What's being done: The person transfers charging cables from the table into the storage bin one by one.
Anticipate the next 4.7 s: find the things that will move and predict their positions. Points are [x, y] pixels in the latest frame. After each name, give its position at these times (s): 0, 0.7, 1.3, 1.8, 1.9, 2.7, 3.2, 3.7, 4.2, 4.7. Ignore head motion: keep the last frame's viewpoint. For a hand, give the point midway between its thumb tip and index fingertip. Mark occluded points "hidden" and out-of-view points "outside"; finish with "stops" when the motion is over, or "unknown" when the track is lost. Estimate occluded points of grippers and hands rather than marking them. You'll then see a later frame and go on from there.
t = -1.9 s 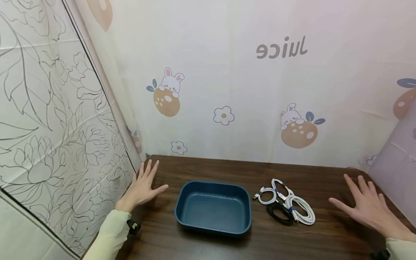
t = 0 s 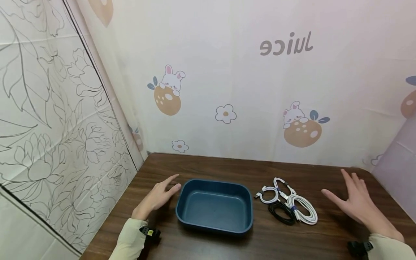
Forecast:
left hand: [185, 180] [183, 177] [188, 184] [189, 189] stops

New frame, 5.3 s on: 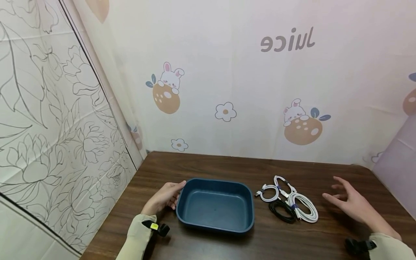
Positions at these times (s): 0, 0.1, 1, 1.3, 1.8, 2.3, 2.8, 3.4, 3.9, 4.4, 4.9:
large coiled white cable with blue strap: [303, 207] [303, 207] [303, 207] [303, 207] [303, 207] [303, 207] [303, 207] [303, 208] [304, 208] [305, 204] [303, 199]
right hand: [339, 185] [338, 185] [324, 190] [320, 192] [314, 196] [312, 201] [313, 202] [314, 203] [315, 202] [317, 199] [315, 193]

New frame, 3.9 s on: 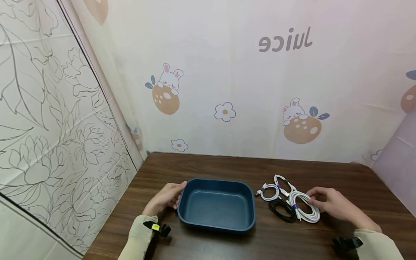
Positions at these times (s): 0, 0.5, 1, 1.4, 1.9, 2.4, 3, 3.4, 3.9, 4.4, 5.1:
large coiled white cable with blue strap: [304, 207] [305, 203] [303, 198] [296, 188] [283, 184] [273, 180] [260, 176] [254, 176] [244, 176] [233, 177] [221, 178]
right hand: [315, 201] [317, 198] [315, 191] [309, 181] [296, 177] [285, 173] [271, 168] [265, 169] [254, 168] [242, 169] [229, 170]

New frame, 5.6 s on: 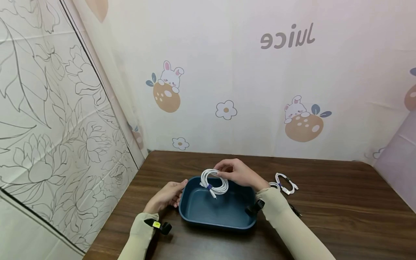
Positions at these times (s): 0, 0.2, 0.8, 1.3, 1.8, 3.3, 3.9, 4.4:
large coiled white cable with blue strap: [214, 182] [212, 185] [208, 191] [205, 198] [204, 202] [203, 205] stops
right hand: [222, 174] [219, 176] [214, 182] [210, 189] [209, 193] [209, 192] [215, 185] [234, 179]

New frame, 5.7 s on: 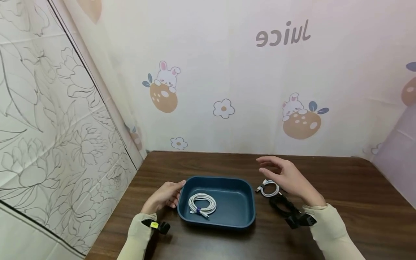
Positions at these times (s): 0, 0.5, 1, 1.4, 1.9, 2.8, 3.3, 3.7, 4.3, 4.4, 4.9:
right hand: [266, 167] [282, 159] [293, 158] [299, 160] [301, 166] [300, 174] [297, 179] [297, 181] [297, 183] stops

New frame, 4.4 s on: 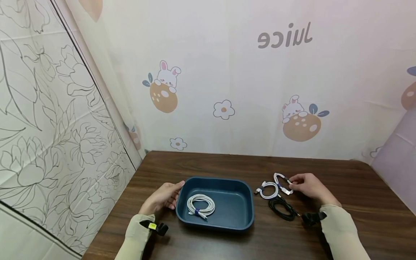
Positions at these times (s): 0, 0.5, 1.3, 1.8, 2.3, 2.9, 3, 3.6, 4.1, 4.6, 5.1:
thin white cable loop with dark ties: [283, 183] [285, 187] [286, 185] [286, 183] [285, 180] [283, 178] [283, 178] [280, 179] [277, 179] [276, 177] [274, 176]
right hand: [297, 185] [300, 186] [299, 183] [300, 181] [300, 177] [298, 175] [298, 175] [294, 175] [291, 175] [290, 173] [288, 171]

